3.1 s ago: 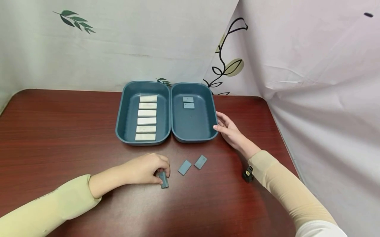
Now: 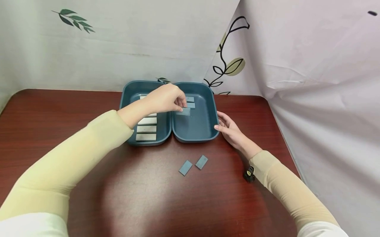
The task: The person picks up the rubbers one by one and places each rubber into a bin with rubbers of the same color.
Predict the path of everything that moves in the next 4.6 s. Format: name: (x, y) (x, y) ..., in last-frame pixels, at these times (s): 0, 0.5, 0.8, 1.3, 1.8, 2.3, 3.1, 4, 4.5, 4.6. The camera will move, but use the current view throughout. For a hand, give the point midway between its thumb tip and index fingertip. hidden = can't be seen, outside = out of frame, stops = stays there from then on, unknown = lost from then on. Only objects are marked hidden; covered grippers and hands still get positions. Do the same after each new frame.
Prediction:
blue-grey rubber: (183, 112) (187, 104) (189, 104) (190, 108) (189, 110) (190, 112) stops
left hand: (180, 110) (184, 101) (186, 102) (188, 105) (187, 107) stops

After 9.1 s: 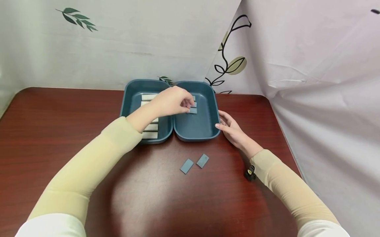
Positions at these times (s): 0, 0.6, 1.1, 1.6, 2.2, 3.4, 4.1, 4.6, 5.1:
left hand: (189, 109) (190, 128) (190, 143) (188, 158) (185, 164) (186, 167) stops

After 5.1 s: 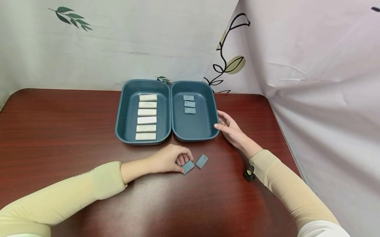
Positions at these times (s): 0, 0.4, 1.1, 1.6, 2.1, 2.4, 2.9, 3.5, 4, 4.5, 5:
blue-grey rubber: (188, 167) (188, 166) (188, 163) (189, 158) (192, 145) (191, 138) (191, 126) (188, 118) (191, 116) (192, 115) (189, 117)
left hand: (185, 169) (185, 168) (184, 164) (186, 158) (191, 144) (189, 137) (188, 124) (186, 116) (189, 113) (190, 113) (187, 114)

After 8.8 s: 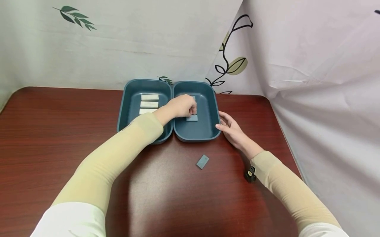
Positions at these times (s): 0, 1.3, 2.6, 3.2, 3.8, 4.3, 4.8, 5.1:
left hand: (190, 114) (191, 117) (197, 113) (198, 124) (202, 144) (202, 158) (200, 163) (198, 161)

